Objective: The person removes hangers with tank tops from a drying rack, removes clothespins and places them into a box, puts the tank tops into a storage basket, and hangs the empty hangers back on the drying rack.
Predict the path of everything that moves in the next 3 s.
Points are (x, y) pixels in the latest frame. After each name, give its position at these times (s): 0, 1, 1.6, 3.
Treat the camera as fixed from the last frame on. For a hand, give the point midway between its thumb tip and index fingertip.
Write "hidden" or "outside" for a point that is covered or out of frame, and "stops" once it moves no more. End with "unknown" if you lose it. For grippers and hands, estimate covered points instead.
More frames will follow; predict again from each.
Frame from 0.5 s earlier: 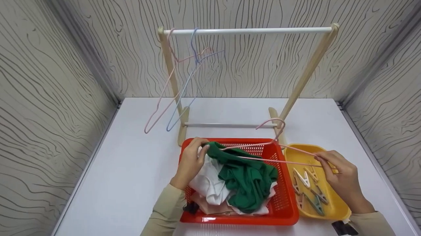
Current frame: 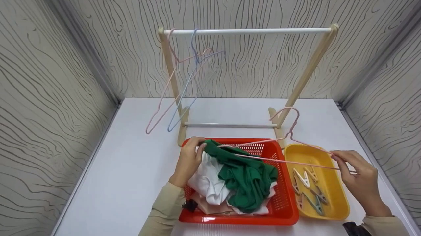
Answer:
pink wire hanger: (289, 144) (290, 124) (293, 110) (310, 65)
left hand: (212, 148) (218, 179) (219, 171) (220, 164)
right hand: (336, 159) (335, 151) (336, 140) (345, 102)

